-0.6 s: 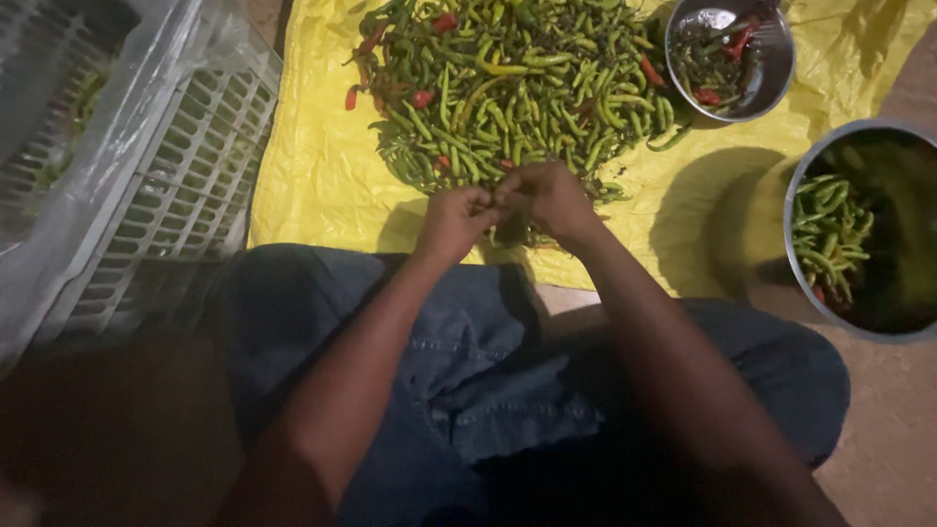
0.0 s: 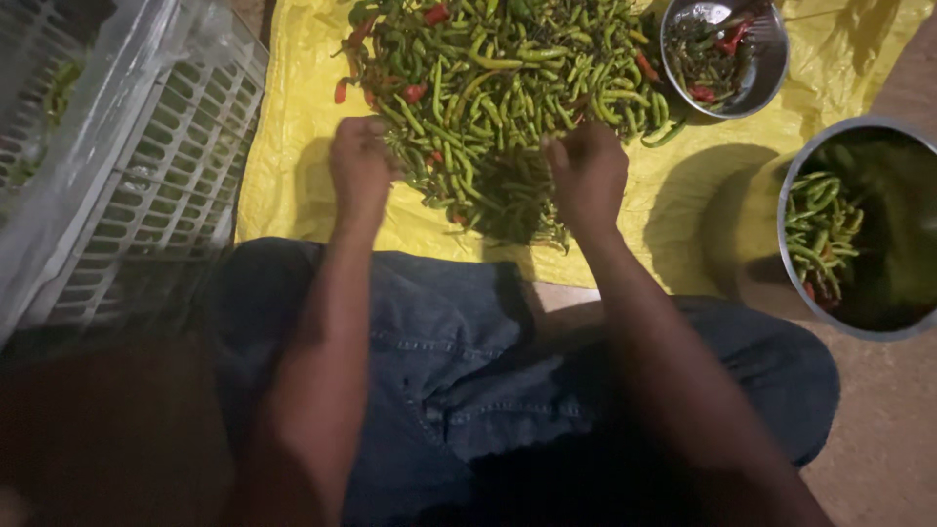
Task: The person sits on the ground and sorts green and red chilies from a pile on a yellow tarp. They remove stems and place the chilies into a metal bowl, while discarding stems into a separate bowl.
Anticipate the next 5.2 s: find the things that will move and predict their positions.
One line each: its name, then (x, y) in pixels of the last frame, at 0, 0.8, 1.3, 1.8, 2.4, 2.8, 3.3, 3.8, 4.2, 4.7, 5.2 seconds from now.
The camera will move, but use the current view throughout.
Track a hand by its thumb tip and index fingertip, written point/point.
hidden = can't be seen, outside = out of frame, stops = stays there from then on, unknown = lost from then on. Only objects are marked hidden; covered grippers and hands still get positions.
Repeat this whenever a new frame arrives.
handful of green chilies: (389, 158) (473, 189) (472, 180) (473, 164) (481, 177) (492, 179) (493, 178) (491, 177) (489, 176) (462, 170) (470, 181)
left hand: (390, 124)/(388, 122) (482, 151)/(474, 146) (476, 167)/(488, 152) (480, 164)/(487, 131) (506, 182)/(502, 161) (505, 189)/(499, 182) (504, 192)/(502, 179) (495, 186)/(490, 182) (501, 152)/(511, 147) (473, 136)/(462, 129) (481, 180)/(474, 177)
right hand: (544, 141)/(567, 144) (511, 153)/(514, 155) (504, 171)/(500, 159) (511, 166)/(510, 163) (519, 158)/(514, 158) (541, 140)/(543, 142) (512, 166)/(514, 162) (512, 175)/(521, 168) (538, 214)/(557, 197) (515, 162)/(526, 157) (485, 184)/(491, 170)

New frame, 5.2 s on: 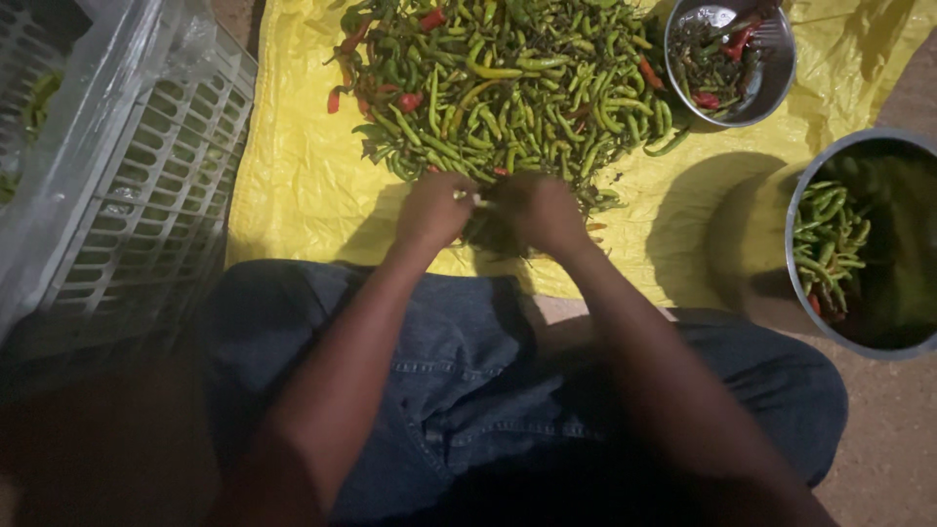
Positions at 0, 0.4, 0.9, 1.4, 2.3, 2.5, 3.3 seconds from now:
handful of green chilies: (468, 198) (480, 216) (484, 204) (483, 198) (469, 201) (470, 200) (467, 189)
left hand: (481, 197)/(473, 193) (488, 234)/(482, 215) (503, 215)/(495, 206) (511, 202)/(502, 197) (499, 175)/(486, 180) (505, 180)/(487, 183) (489, 152)/(486, 147)
right hand: (485, 203)/(491, 188) (525, 174)/(523, 164) (522, 187)/(521, 183) (530, 174)/(531, 171) (499, 206)/(508, 191) (493, 200)/(503, 185) (512, 179)/(511, 188)

